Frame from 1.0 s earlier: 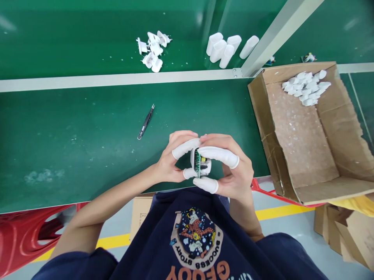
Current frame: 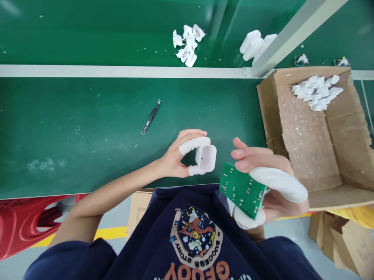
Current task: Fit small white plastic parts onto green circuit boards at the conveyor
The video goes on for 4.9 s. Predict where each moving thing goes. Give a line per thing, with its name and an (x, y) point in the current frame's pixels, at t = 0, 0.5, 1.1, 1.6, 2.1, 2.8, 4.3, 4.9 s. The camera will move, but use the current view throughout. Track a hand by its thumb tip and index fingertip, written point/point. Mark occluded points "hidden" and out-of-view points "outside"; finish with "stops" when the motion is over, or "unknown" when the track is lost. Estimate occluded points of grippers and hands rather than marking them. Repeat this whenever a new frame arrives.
white plastic charger housing: (206, 158) (201, 159) (199, 157) (198, 155) (205, 158) (204, 159) (205, 160) (203, 153)
green circuit board with yellow transformer: (210, 168) (213, 171) (209, 161) (208, 158) (205, 158) (204, 159) (205, 160) (204, 153)
left hand: (207, 177)/(212, 144) (205, 179)/(211, 145) (204, 178)/(210, 141) (206, 175)/(209, 139) (205, 174)/(207, 142) (205, 177)/(208, 146) (207, 172)/(207, 144) (206, 164)/(203, 140)

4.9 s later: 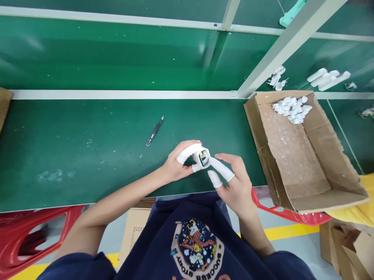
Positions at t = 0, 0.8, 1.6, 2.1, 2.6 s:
white plastic charger housing: (203, 158) (198, 152) (195, 153) (183, 73) hidden
green circuit board with yellow transformer: (203, 158) (197, 155) (198, 155) (186, 68) hidden
left hand: (206, 168)/(203, 147) (202, 164)/(192, 146) (199, 161)/(197, 144) (191, 78)/(190, 72) unknown
right hand: (212, 174)/(209, 160) (215, 170)/(213, 157) (203, 165)/(200, 152) (288, 131)/(285, 126) (289, 125)/(286, 125)

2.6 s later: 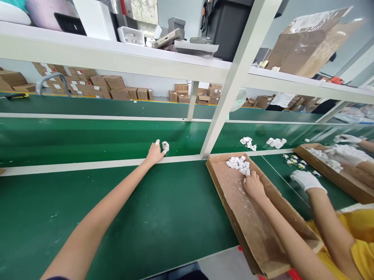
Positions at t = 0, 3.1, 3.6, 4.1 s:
right hand: (247, 179)/(247, 178) (252, 174)/(255, 166) unknown

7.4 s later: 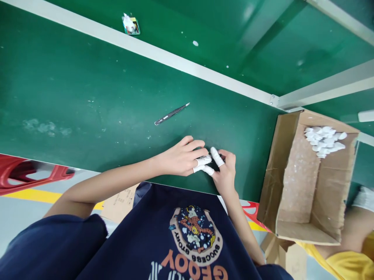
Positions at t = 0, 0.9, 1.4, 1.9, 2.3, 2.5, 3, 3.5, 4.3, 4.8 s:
green circuit board with yellow transformer: hidden (209, 155) (207, 156) (202, 155) (200, 154) (200, 154) (201, 154) (204, 156) (205, 157) (207, 159)
left hand: (198, 163)/(195, 163) (203, 160)/(201, 158) (201, 159)/(204, 151) (200, 158)/(203, 153) stops
right hand: (208, 161)/(211, 150) (209, 165)/(208, 154) (209, 164)/(209, 152) (205, 163)/(204, 155) (204, 161)/(207, 150) (205, 160)/(206, 150) (203, 157)/(204, 151) (205, 161)/(204, 152) (203, 163)/(209, 152) (203, 162)/(213, 148)

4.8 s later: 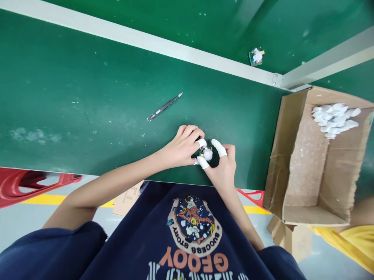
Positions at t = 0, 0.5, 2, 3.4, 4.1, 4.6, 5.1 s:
green circuit board with yellow transformer: (205, 153) (206, 155) (204, 153) (208, 158) (225, 102) (239, 64) (261, 63)
small white plastic part: (208, 154) (208, 153) (210, 153) (212, 161) (227, 87) (281, 79) outside
left hand: (199, 155)/(200, 148) (203, 157)/(201, 147) (203, 157)/(203, 147) (211, 170)/(208, 160) (198, 152)/(200, 127) (192, 150)/(198, 132) (185, 138)/(185, 112)
right hand: (203, 156)/(212, 140) (207, 152)/(210, 141) (202, 169)/(204, 153) (207, 170)/(215, 151) (224, 100)/(223, 82) (227, 47)/(239, 23) (169, 41)/(158, 16)

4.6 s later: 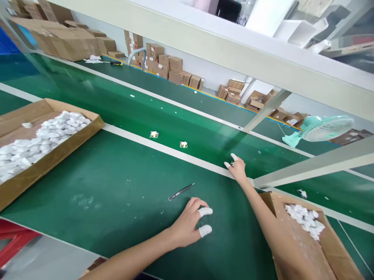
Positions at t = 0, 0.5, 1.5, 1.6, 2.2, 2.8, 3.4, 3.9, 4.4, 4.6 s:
green circuit board with yellow transformer: (232, 163) (277, 194) stops
green circuit board with yellow transformer: (183, 145) (199, 153) (223, 224) (223, 224) (223, 225) (223, 230) (218, 231) (217, 227) (221, 227) (222, 227)
small white plastic part: (253, 189) (284, 193) stops
small white plastic part: hidden hidden hidden hidden hidden (275, 246) (222, 235) (219, 233) stops
left hand: (210, 230)/(214, 214) (205, 218)/(206, 198) (208, 223)/(213, 215) (208, 223)/(213, 214) (207, 224)/(212, 215) (213, 236)/(217, 223) (213, 238)/(218, 228) (217, 237)/(216, 229) (215, 233)/(216, 229) (215, 231)/(217, 230)
right hand: (224, 162)/(228, 153) (198, 159)/(194, 150) (311, 219)/(312, 218) (311, 219)/(311, 218) (307, 218)/(309, 218) (261, 255)/(263, 244) (222, 240)/(220, 232) (218, 236)/(217, 231) stops

